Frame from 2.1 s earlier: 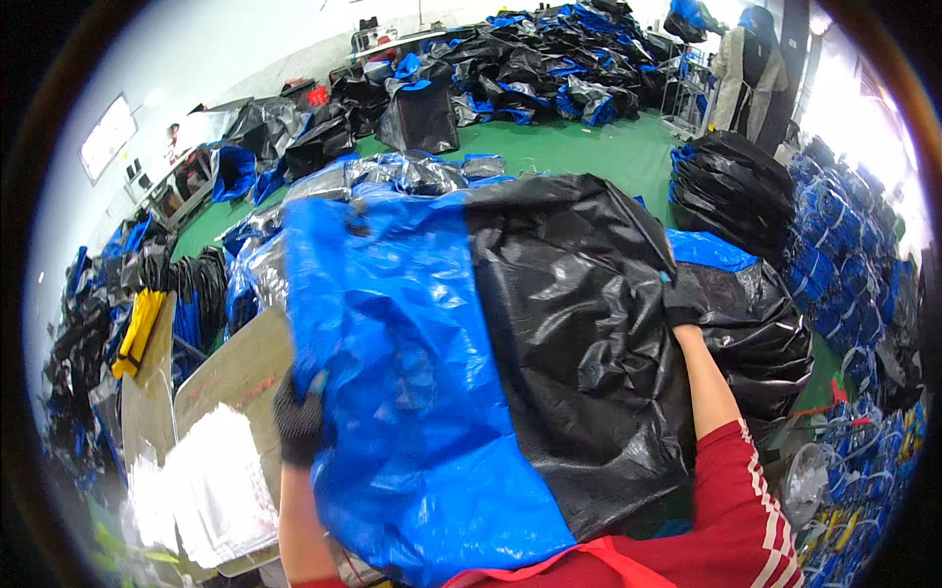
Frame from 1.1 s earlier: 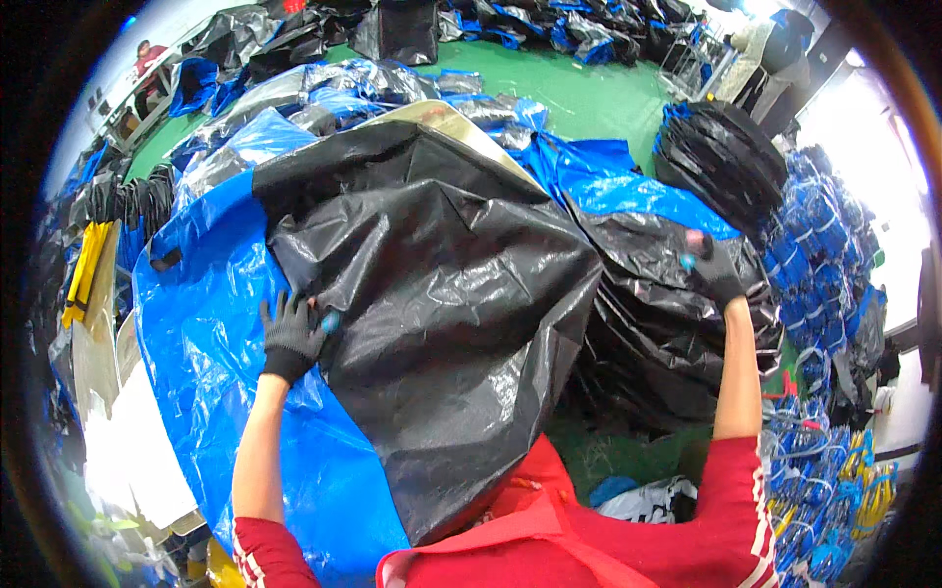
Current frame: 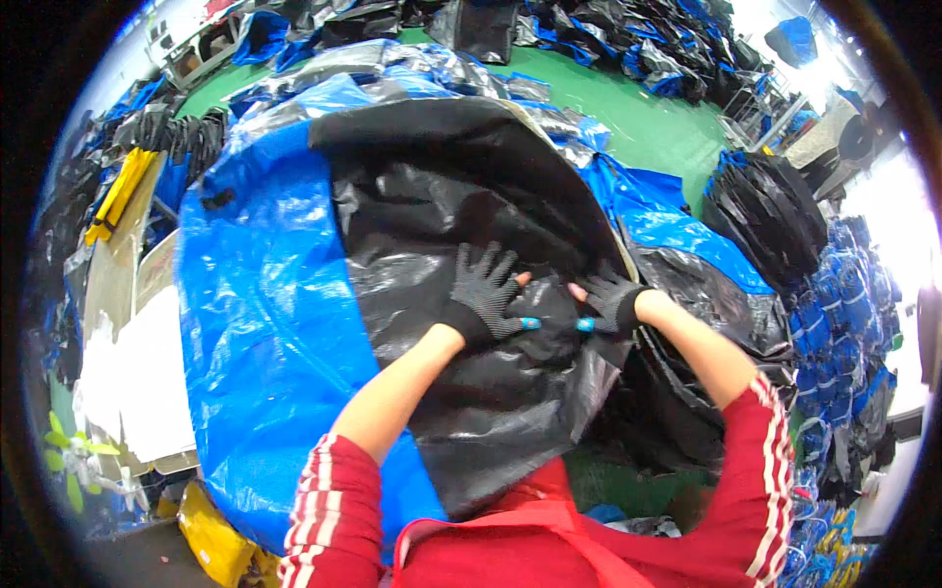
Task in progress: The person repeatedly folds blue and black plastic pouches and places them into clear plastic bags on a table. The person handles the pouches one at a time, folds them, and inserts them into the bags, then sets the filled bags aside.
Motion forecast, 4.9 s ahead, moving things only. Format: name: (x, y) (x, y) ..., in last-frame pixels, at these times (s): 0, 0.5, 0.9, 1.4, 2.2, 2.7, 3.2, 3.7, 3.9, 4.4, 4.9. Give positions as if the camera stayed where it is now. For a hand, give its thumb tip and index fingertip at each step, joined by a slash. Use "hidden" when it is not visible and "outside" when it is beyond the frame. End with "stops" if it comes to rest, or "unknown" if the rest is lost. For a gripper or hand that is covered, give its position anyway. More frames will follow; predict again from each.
blue and black plastic pouch: (386, 309) (359, 316) (427, 321) (394, 325) (437, 335) (440, 325) (460, 305) (447, 304) (462, 313) (455, 339) (435, 343)
left hand: (533, 323)/(527, 271) (387, 358)/(356, 313) (381, 311)/(367, 272) (406, 373)/(399, 341) (415, 393)/(398, 336) (474, 341)/(481, 297) (503, 275)/(508, 240) (509, 309)/(516, 259) (515, 321)/(522, 257) (516, 318)/(529, 262) (537, 335)/(551, 301)
right hand: (570, 317)/(551, 267) (399, 102)/(395, 83) (573, 368)/(540, 342) (536, 392)/(496, 382) (553, 300)/(552, 246) (596, 250)/(596, 215) (627, 210)/(616, 208) (604, 203)/(607, 196) (605, 277)/(620, 250) (585, 365)/(583, 340) (536, 251)/(541, 247)

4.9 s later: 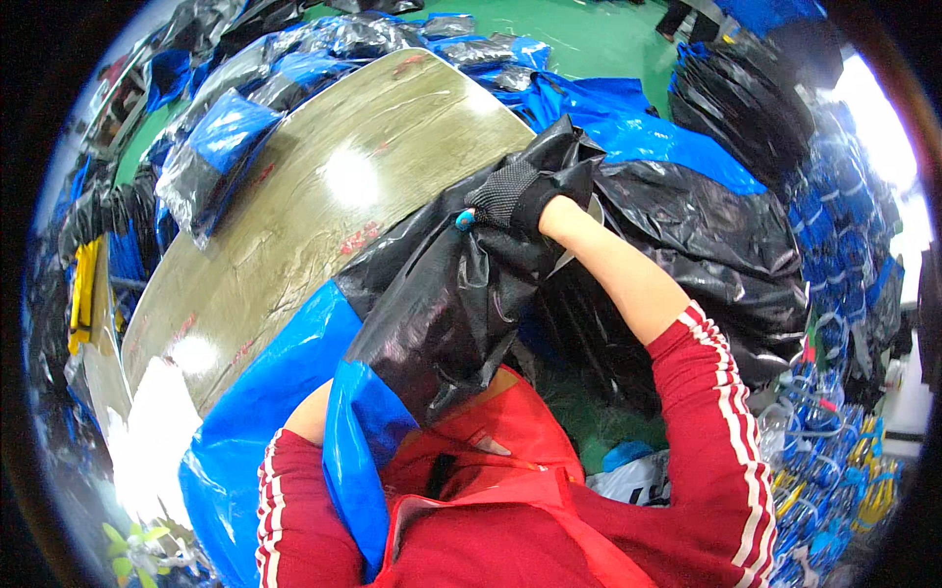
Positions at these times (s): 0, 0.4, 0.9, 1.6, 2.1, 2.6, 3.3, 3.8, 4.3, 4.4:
blue and black plastic pouch: (390, 345) (371, 355) (345, 376) (369, 338) (380, 335) (395, 327) (384, 318) (339, 366) (340, 363) (335, 374)
left hand: (500, 305)/(507, 263) (356, 459)/(349, 407) (233, 539)/(229, 523) (315, 369)/(298, 326) (285, 374)/(266, 340) (422, 321)/(384, 269) (476, 272)/(454, 224) (448, 455)/(450, 421) (381, 329)/(361, 286) (381, 329)/(363, 284)
right hand: (473, 213)/(480, 204) (482, 199)/(490, 191) (494, 188)/(508, 176) (507, 206)/(526, 196) (405, 340)/(371, 293) (480, 247)/(474, 222) (525, 241)/(525, 219) (415, 343)/(405, 288) (420, 319)/(438, 254) (401, 333)/(407, 268)

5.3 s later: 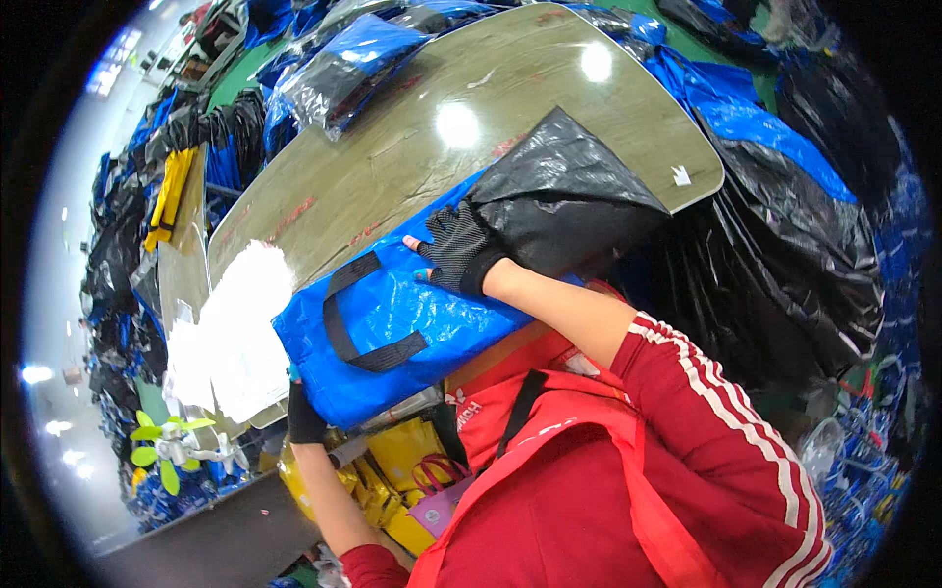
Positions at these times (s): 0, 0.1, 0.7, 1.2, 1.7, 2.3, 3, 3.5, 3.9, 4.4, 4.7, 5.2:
blue and black plastic pouch: (464, 272) (463, 274) (539, 219) (549, 231) (574, 135) (551, 205) (570, 241) (561, 278) (564, 273) (566, 272) (569, 268) (557, 265)
clear plastic bag: hidden hidden hidden hidden hidden (271, 324) (371, 249) (383, 243) (370, 255) stops
left hand: (300, 367)/(317, 356) (298, 371)/(314, 357) (601, 171)/(571, 156) (565, 177)/(564, 143) (473, 218)/(475, 196) (273, 315)/(272, 317) (428, 264)/(413, 248) (517, 256)/(502, 212) (435, 274)/(432, 243) (425, 287)/(411, 280) (420, 279)/(412, 275) (415, 270)/(408, 267)
right hand: (422, 274)/(411, 238) (422, 278)/(409, 243) (476, 319)/(467, 292) (593, 259)/(592, 190) (633, 216)/(625, 183) (626, 213)/(618, 194) (641, 222)/(625, 200) (635, 268)/(615, 243) (643, 261)/(624, 233) (652, 257)/(632, 224) (648, 248)/(630, 216) (637, 246)/(621, 213)

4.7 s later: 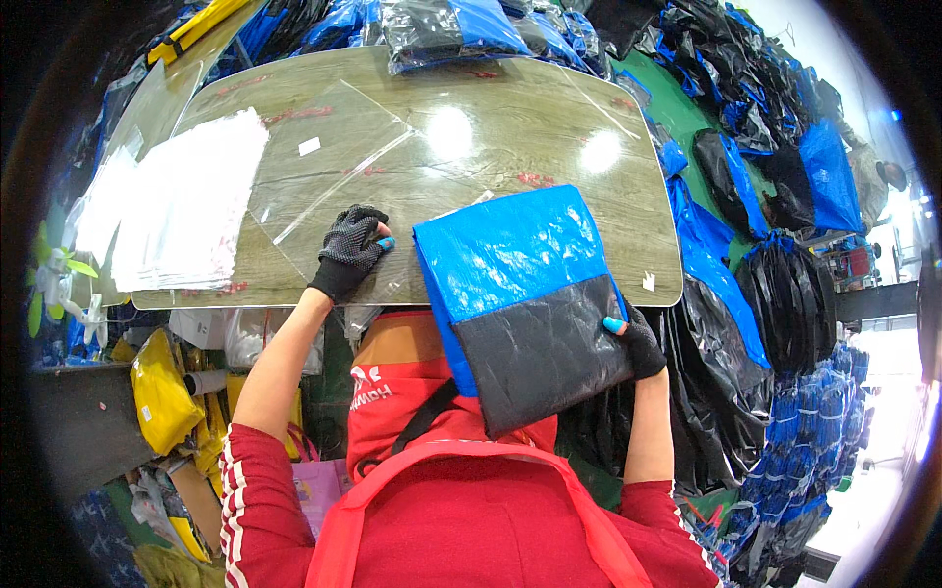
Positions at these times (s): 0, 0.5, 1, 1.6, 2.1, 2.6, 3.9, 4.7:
blue and black plastic pouch: (524, 306) (515, 299) (404, 343) (399, 341) (414, 335) (427, 344) (461, 351) (472, 360)
clear plastic bag: (365, 194) (360, 198) (367, 199) (399, 188) (421, 191) (441, 217) (466, 293) (487, 324)
left hand: (386, 244)/(381, 236) (387, 233)/(381, 227) (370, 248)/(370, 240) (340, 282)/(335, 244) (320, 262)/(301, 246) (359, 277)/(344, 277) (361, 279)/(356, 273) (416, 433)/(396, 374)
right hand: (604, 322)/(596, 290) (595, 316)/(589, 284) (501, 340)/(496, 321) (474, 232)/(467, 237) (494, 238)/(501, 245) (528, 317)/(520, 316) (523, 337)/(519, 321) (524, 440)/(535, 375)

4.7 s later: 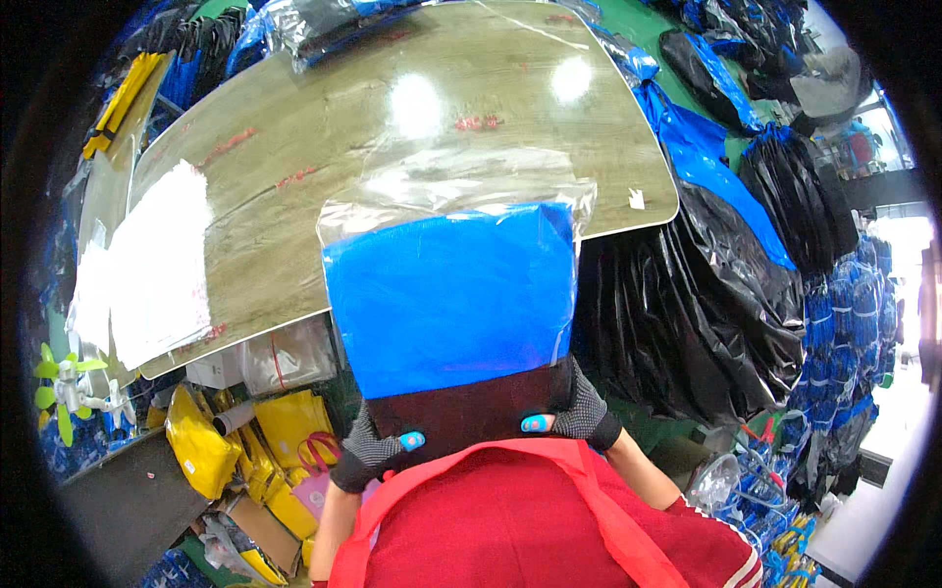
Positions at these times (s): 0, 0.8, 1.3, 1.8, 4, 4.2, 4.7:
blue and black plastic pouch: (453, 335) (467, 329) (441, 326) (458, 319) (445, 117) (421, 111) (413, 58)
clear plastic bag: (456, 294) (465, 288) (437, 296) (447, 281) (445, 117) (421, 111) outside
left hand: (416, 424)/(385, 367) (399, 416)/(394, 370) (375, 356)/(378, 323) (393, 370)/(388, 328) (299, 154)/(261, 100) (208, 154)/(253, 112) unknown
right hand: (523, 411)/(527, 334) (535, 396)/(529, 349) (512, 364)/(508, 307) (526, 330)/(528, 279) (616, 122)/(594, 90) (576, 99)/(559, 85) (748, 0)/outside

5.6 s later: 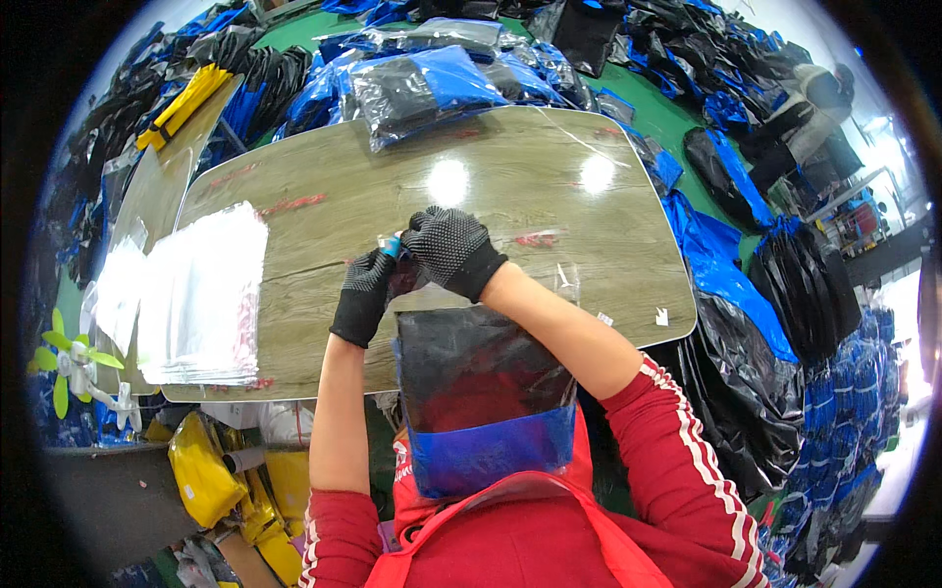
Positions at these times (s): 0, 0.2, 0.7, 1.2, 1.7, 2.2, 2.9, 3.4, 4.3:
blue and black plastic pouch: (486, 400) (487, 397) (487, 399) (484, 392) (484, 397) (478, 389) (469, 398) (476, 84) hidden
clear plastic bag: (486, 375) (486, 375) (487, 375) (483, 366) (483, 376) (476, 371) (467, 393) (474, 82) hidden
blue and black plastic pouch: (729, 316) (729, 316) (729, 316) (729, 316) (729, 316) (729, 316) (729, 316) (759, 331) (510, 322)
left hand: (389, 247)/(407, 253) (400, 263)/(412, 257) (404, 265)/(416, 264) (387, 257)/(411, 257) (391, 272)/(407, 270) (340, 271)/(366, 268) (388, 347)/(354, 312) (376, 115)/(390, 101) (287, 289)/(293, 266)
right hand: (413, 248)/(416, 246) (427, 242)/(428, 234) (437, 257)/(440, 252) (540, 150)/(527, 134) (479, 192)/(482, 187) (557, 229)/(537, 235) (579, 318)/(582, 282) (749, 262)/(746, 270) (683, 300)/(693, 301)

